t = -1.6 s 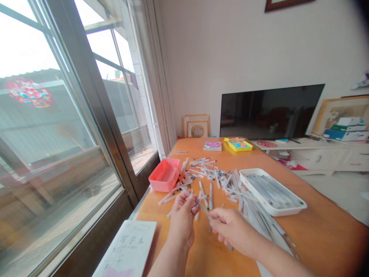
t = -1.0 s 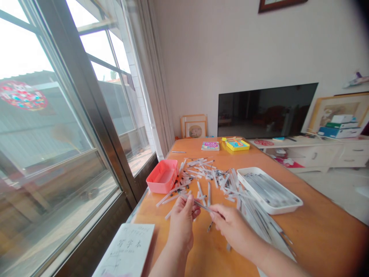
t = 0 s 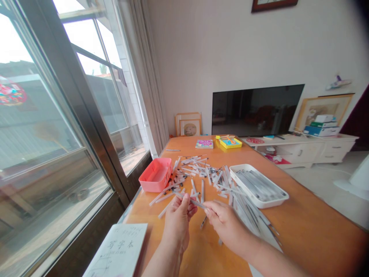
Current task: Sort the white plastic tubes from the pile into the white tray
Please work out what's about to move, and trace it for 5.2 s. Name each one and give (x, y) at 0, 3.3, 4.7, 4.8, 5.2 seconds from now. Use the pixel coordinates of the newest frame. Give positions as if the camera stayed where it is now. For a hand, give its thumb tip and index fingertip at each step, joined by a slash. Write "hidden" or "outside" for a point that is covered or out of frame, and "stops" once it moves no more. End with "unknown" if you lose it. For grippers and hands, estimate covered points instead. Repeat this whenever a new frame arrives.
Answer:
right hand: (207, 209)/(201, 213) (232, 174)/(231, 174) (203, 173)/(202, 173) (203, 175)/(203, 174) (203, 181)/(205, 179)

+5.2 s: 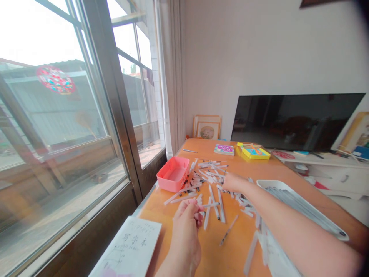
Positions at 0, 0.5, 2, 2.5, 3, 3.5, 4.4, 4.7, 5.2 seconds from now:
thin pen refill: hidden hidden hidden hidden hidden hidden (242, 167) (238, 169) (232, 178)
left hand: (199, 203)/(197, 205) (199, 203)/(196, 205) (175, 197)/(172, 194) (178, 196)/(176, 195) (190, 198)/(189, 197) (216, 215)/(214, 222) (230, 212)/(227, 219) unknown
right hand: (223, 189)/(224, 187) (220, 183)/(221, 181) (201, 197)/(198, 198) (207, 198)/(203, 197) (218, 194)/(215, 194) (222, 206)/(220, 210) (234, 181)/(232, 180) (230, 185)/(228, 183) (228, 193)/(226, 195)

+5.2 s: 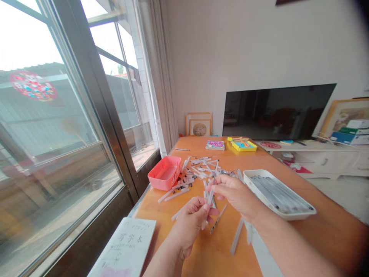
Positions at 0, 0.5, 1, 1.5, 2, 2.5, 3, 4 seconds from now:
white plastic pen tube: (209, 202) (204, 201) (200, 199) (204, 200) (211, 204) (214, 204) stops
left hand: (211, 203)/(213, 208) (207, 201)/(206, 205) (204, 201)/(204, 200) (208, 204)/(207, 203) (216, 210)/(215, 210) (218, 211)/(218, 213) (218, 212)/(218, 213) unknown
right hand: (212, 186)/(211, 187) (224, 176)/(221, 175) (223, 187)/(219, 189) (221, 188)/(220, 189) (226, 192)/(221, 193) (224, 194)/(220, 197) (224, 196)/(219, 199) (218, 192)/(226, 201)

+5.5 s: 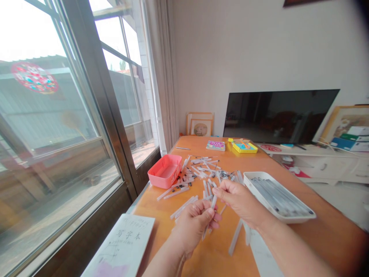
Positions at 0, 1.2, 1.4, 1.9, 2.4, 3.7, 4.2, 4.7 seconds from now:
white plastic pen tube: (213, 205) (214, 204) (213, 203) (214, 204) (212, 204) (187, 199) (190, 201) (197, 202)
left hand: (217, 208)/(218, 213) (219, 209)/(216, 212) (218, 208)/(216, 212) (218, 209)/(217, 212) (217, 209)/(217, 213) (189, 192)/(189, 193) (190, 191)/(189, 193) (192, 191)/(190, 194)
right hand: (214, 188)/(221, 198) (215, 187)/(212, 194) (216, 185)/(211, 190) (215, 187)/(211, 192) (214, 189)/(214, 196) (216, 184)/(216, 186) (220, 186)/(219, 186) (218, 223)/(214, 226)

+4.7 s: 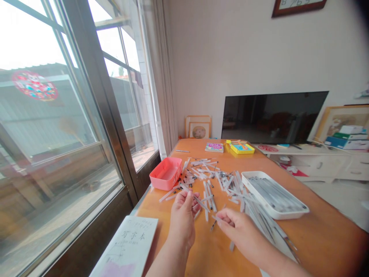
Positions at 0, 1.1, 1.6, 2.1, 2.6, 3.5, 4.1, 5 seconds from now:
white plastic pen tube: (198, 201) (206, 203) (207, 203) (203, 202) (208, 207) (247, 204) hidden hidden
left hand: (194, 191)/(192, 194) (205, 196)/(202, 201) (206, 197)/(204, 203) (200, 194)/(193, 193) (202, 194)/(192, 189) (201, 193)/(193, 188) (196, 193)/(190, 190) (189, 191)/(184, 190)
right hand: (219, 220)/(216, 224) (220, 214)/(216, 220) (222, 215)/(217, 219) (219, 213)/(218, 220) (221, 216)/(223, 224) (248, 200)/(249, 209) (276, 192)/(276, 196) (267, 186)/(266, 190)

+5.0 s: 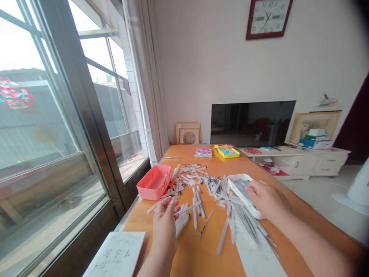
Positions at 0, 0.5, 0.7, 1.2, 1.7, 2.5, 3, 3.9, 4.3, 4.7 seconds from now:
white plastic pen tube: hidden hidden hidden hidden hidden (177, 198) (172, 201) (186, 201) stops
left hand: (176, 199)/(172, 199) (172, 199)/(167, 200) (170, 200)/(167, 200) (170, 200)/(167, 201) (171, 200)/(169, 200) (183, 203)/(183, 204) (177, 202)/(178, 204) (191, 203)/(192, 207) (191, 204)/(191, 206) (189, 203)/(190, 205)
right hand: (248, 189)/(248, 192) (212, 191)/(210, 194) (201, 185)/(200, 188) (185, 180)/(191, 182) (192, 185)/(197, 185) (181, 177)/(183, 176) (179, 177)/(181, 174) (190, 178)/(192, 178) (203, 183)/(201, 184) (204, 193)/(204, 196)

